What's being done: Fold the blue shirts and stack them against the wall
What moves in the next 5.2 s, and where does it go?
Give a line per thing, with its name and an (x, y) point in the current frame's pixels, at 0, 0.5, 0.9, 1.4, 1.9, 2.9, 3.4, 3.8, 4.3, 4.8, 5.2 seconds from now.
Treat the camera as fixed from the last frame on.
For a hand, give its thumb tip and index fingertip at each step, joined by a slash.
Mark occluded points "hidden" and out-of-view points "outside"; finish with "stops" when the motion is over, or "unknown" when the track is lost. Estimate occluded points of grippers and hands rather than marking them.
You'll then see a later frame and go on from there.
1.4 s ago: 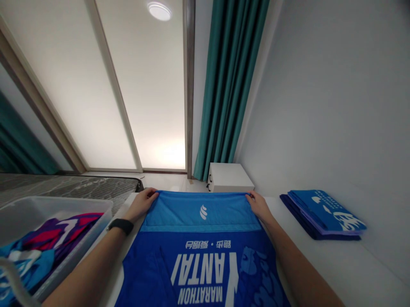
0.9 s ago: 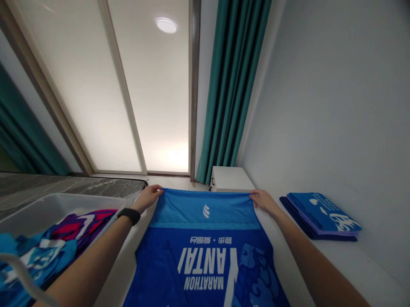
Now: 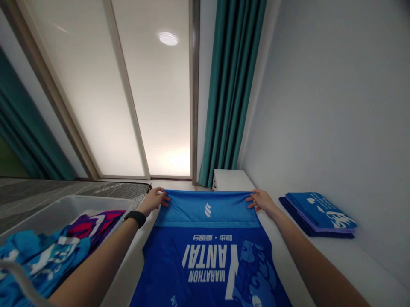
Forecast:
blue marathon T-shirt: (208, 252) (208, 246) (208, 256) (211, 283) (212, 282) (212, 284) (209, 289) (212, 278) (209, 278) (202, 280) (205, 276)
left hand: (168, 193)/(166, 194) (172, 188)/(170, 189) (166, 189)/(163, 191) (145, 251)/(144, 255) (148, 259)/(146, 259) (147, 251)/(148, 250) (153, 231)/(155, 230) (149, 231)/(152, 232) (142, 228)/(149, 225) (149, 227)/(154, 220) (156, 219)/(160, 216)
right hand: (248, 194)/(248, 195) (245, 189)/(245, 189) (256, 192)/(254, 192) (279, 254)/(274, 253) (278, 261)/(272, 252) (277, 256)/(270, 248) (199, 265)/(195, 265) (133, 280)/(138, 270) (147, 251)/(146, 254) (169, 214)/(170, 219) (168, 215)/(169, 221)

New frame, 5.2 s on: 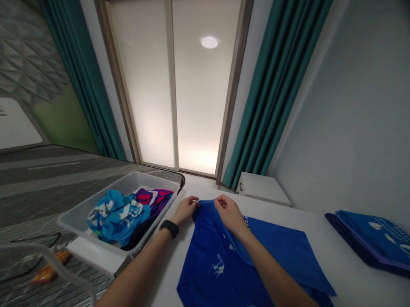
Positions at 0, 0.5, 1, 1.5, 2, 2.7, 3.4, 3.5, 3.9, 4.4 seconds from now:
blue marathon T-shirt: (245, 261) (250, 261) (249, 262) (250, 260) (245, 261) (245, 262) (245, 261) (244, 261) (238, 254) (240, 256)
left hand: (198, 203)/(200, 201) (200, 201)/(198, 201) (199, 202)/(200, 203) (198, 201)/(199, 203) (199, 201)/(201, 203) (202, 202)/(202, 199) (220, 225)/(218, 209) (219, 224)/(218, 208) (213, 219)/(213, 205) (263, 242)/(262, 223)
right hand: (215, 200)/(215, 205) (194, 238)/(193, 239) (188, 254)/(185, 236) (191, 264)/(186, 237) (225, 247)/(220, 228) (259, 241)/(256, 225) (257, 243)/(256, 225) (256, 242)/(255, 225) (250, 233)/(249, 218) (271, 237)/(270, 222)

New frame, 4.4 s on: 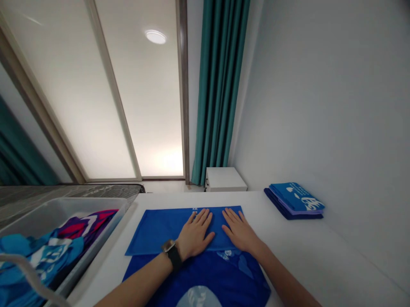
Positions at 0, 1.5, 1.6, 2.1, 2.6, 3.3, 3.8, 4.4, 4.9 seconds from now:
blue marathon T-shirt: (195, 256) (198, 248) (197, 248) (195, 248) (193, 250) (194, 249) (194, 249) (194, 247) (196, 252)
left hand: (214, 234)/(214, 215) (231, 218)/(234, 217) (227, 215)/(229, 216) (223, 212)/(225, 214) (231, 224)/(235, 223) (235, 232)/(243, 229) (243, 249)/(253, 233) (218, 206)/(219, 206) (188, 201)/(188, 204)
right hand: (222, 226)/(223, 212) (252, 209)/(246, 206) (250, 210)/(244, 206) (243, 209)/(237, 209) (237, 209)/(239, 208) (240, 212)/(239, 206) (244, 212)/(241, 207) (240, 210)/(239, 206) (241, 211)/(239, 209)

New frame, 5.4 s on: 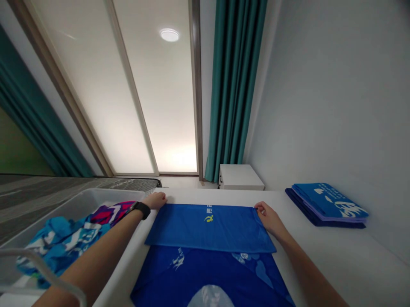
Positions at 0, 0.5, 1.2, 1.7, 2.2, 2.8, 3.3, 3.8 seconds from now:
left hand: (165, 201)/(164, 203) (165, 202)/(164, 204) (161, 201)/(161, 202) (168, 198)/(166, 198) (167, 203)/(166, 202) (167, 203)/(167, 202) (167, 204)/(166, 202) (248, 237)/(245, 234)
right hand: (258, 211)/(255, 209) (258, 210)/(255, 208) (260, 210)/(256, 207) (258, 204)/(255, 205) (260, 206)/(257, 205) (244, 217)/(245, 207) (253, 217)/(251, 207) (272, 209)/(263, 208)

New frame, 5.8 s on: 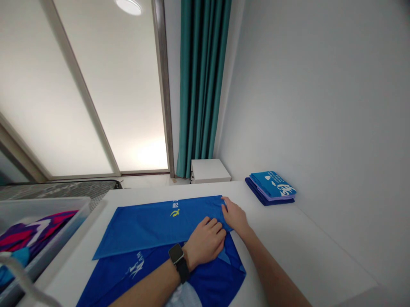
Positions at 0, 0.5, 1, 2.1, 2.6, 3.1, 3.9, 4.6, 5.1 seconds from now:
blue marathon T-shirt: (172, 249) (174, 251) (175, 251) (176, 253) (175, 253) (174, 252) (177, 250) (179, 243) (182, 224)
left hand: (224, 240)/(222, 240) (199, 229)/(204, 218) (143, 230)/(148, 215) (100, 245)/(107, 238) (102, 245)/(111, 239) (101, 244)/(109, 238) (135, 210)/(142, 203) (131, 210)/(131, 210) (139, 188)/(143, 187)
right hand: (224, 205)/(222, 199) (228, 212)/(224, 202) (228, 214)/(224, 206) (230, 210)/(225, 206) (216, 231)/(213, 219) (217, 229)/(215, 218) (209, 201)/(203, 196) (212, 198)/(211, 199) (213, 183)/(211, 183)

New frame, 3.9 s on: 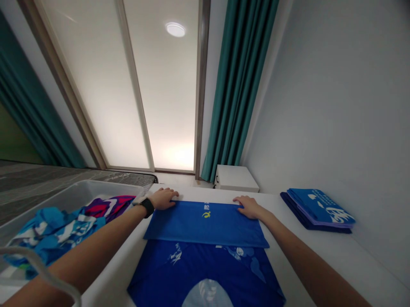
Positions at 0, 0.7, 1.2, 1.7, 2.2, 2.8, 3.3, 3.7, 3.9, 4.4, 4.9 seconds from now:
blue marathon T-shirt: (207, 250) (209, 244) (212, 226) (213, 218) (213, 215) (214, 221) (212, 229) stops
left hand: (174, 203)/(179, 199) (171, 203)/(170, 203) (177, 185)/(180, 185) (178, 182)/(180, 182) (178, 182)/(179, 181) (167, 204)/(170, 202) (160, 243)/(168, 238) (159, 246)/(166, 237) (167, 242)/(175, 230) (204, 221)/(205, 208) (185, 213)/(185, 202)
right hand: (240, 209)/(234, 203) (243, 206)/(242, 207) (245, 192)/(242, 191) (250, 189)/(246, 189) (249, 187)/(245, 187) (262, 209)/(260, 213) (273, 256)/(263, 251) (278, 258)/(264, 248) (269, 249)/(260, 241) (223, 219)/(224, 207) (241, 215)/(245, 206)

